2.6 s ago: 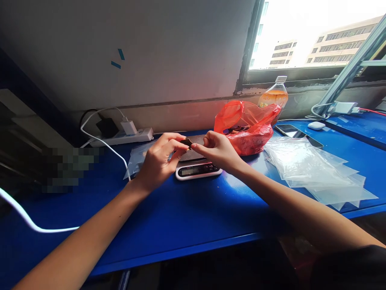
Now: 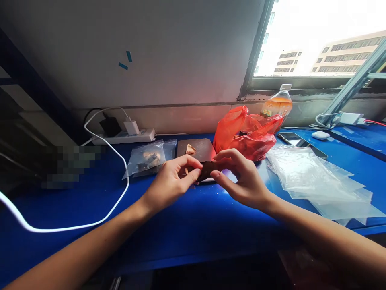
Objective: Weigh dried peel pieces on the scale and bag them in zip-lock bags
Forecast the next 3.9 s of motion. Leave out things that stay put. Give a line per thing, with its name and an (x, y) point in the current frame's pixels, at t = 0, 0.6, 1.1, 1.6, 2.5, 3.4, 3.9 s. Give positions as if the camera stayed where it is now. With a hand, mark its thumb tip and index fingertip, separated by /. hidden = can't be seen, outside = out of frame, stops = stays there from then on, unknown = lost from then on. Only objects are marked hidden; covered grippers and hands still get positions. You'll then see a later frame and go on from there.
large dark curled peel piece: (207, 169) (195, 184) (193, 190) (187, 242) (184, 152) (196, 150) (196, 150)
left hand: (204, 172)/(202, 173) (195, 183)/(195, 186) (194, 194)/(188, 192) (194, 217)/(191, 229) (184, 156)/(181, 149) (183, 154)/(184, 149) (201, 189)/(206, 194)
right hand: (212, 177)/(216, 164) (214, 187)/(209, 187) (207, 190)/(203, 188) (205, 245)/(213, 246) (227, 178)/(225, 183) (229, 163)/(226, 167) (212, 188)/(208, 194)

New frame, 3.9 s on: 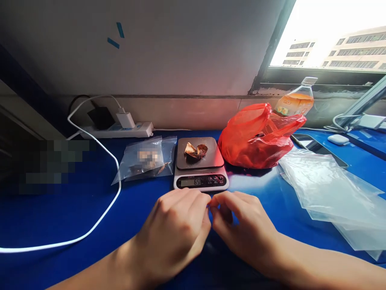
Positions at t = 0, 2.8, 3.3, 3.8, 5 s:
small dark peel piece: hidden hidden hidden (281, 106) (206, 159)
right hand: (219, 205)/(215, 213) (262, 140)/(259, 146) unknown

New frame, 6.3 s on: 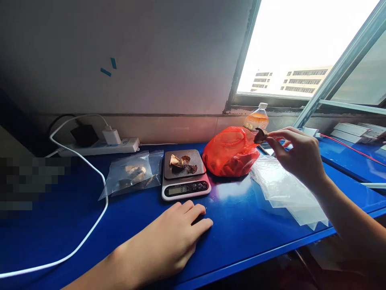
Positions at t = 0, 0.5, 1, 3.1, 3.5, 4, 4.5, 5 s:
tan and brown peel piece: (260, 136) (196, 190) (183, 174) hidden hidden hidden hidden hidden
rounded cup-shaped peel piece: hidden hidden hidden hidden (225, 143) (197, 170) (198, 170) (199, 167)
red plastic bag of peels: (230, 153) (230, 153) (230, 153) (238, 152) (237, 150) (233, 155) stops
left hand: (193, 234)/(212, 230) (197, 191)/(200, 185) (182, 174)/(184, 180) (211, 137)/(223, 124) (207, 142)/(215, 130) (161, 164)/(160, 152) (168, 182)/(173, 173) (176, 187)/(182, 184)
right hand: (266, 143)/(265, 142) (207, 191)/(204, 190) (191, 180)/(197, 173) unknown

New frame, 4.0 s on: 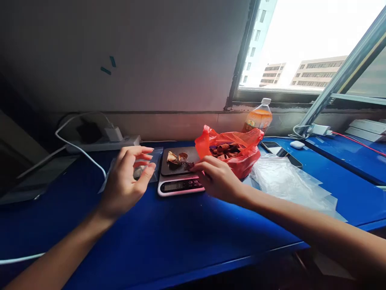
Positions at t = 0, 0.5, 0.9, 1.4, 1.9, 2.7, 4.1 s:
rounded cup-shaped peel piece: (189, 167) (193, 167) (195, 164) (194, 160) stops
red plastic bag of peels: (229, 153) (229, 153) (229, 153) (229, 153) (228, 157) (239, 157) (246, 155)
left hand: (154, 161)/(153, 149) (161, 178)/(166, 170) (169, 183)/(175, 181) (170, 188)/(177, 188) (158, 178)/(165, 176) (211, 172)/(214, 172) (217, 161)/(219, 162)
right hand: (199, 174)/(192, 176) (204, 166)/(199, 168) (201, 160)/(195, 163) (226, 147)/(221, 151) (222, 166)/(220, 168) (218, 182)/(212, 179) unknown

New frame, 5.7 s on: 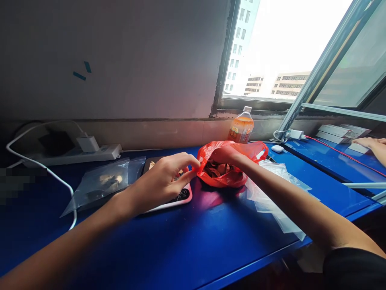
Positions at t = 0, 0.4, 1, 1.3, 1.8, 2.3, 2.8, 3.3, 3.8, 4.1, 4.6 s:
brown curved peel piece: hidden hidden hidden hidden (162, 201) (168, 210) (156, 192) (158, 183) (156, 183) (151, 181) (151, 181)
left hand: (199, 173)/(202, 172) (199, 174)/(202, 172) (185, 176)/(190, 171) (155, 187)/(159, 180) (164, 201)/(160, 202) (167, 206)/(170, 201) (158, 198)/(161, 188) (153, 186)/(163, 182) (152, 185)/(159, 177) (155, 227)/(161, 231) (142, 246)/(155, 252)

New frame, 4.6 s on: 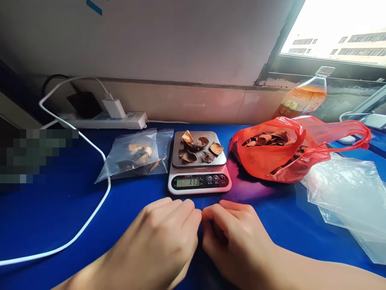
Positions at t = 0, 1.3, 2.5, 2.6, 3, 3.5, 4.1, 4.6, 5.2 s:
thin peel fragment: hidden (176, 158) (201, 222) (201, 217) (201, 216) (202, 217) (206, 228) hidden hidden
left hand: (179, 234)/(193, 242) (172, 156)/(176, 151) (192, 220)/(202, 223) (193, 220)/(203, 222) (194, 222)/(204, 218) (196, 220)/(204, 221) (196, 234)/(204, 242) (205, 232)/(207, 239) (206, 239)/(209, 240)
right hand: (213, 222)/(210, 236) (206, 223)/(208, 234) (207, 226)/(209, 240) (210, 224)/(205, 237) (213, 222)/(209, 237) (211, 222)/(208, 237) (215, 245)/(213, 243) (380, 134)/(383, 113) (330, 159)/(322, 161)

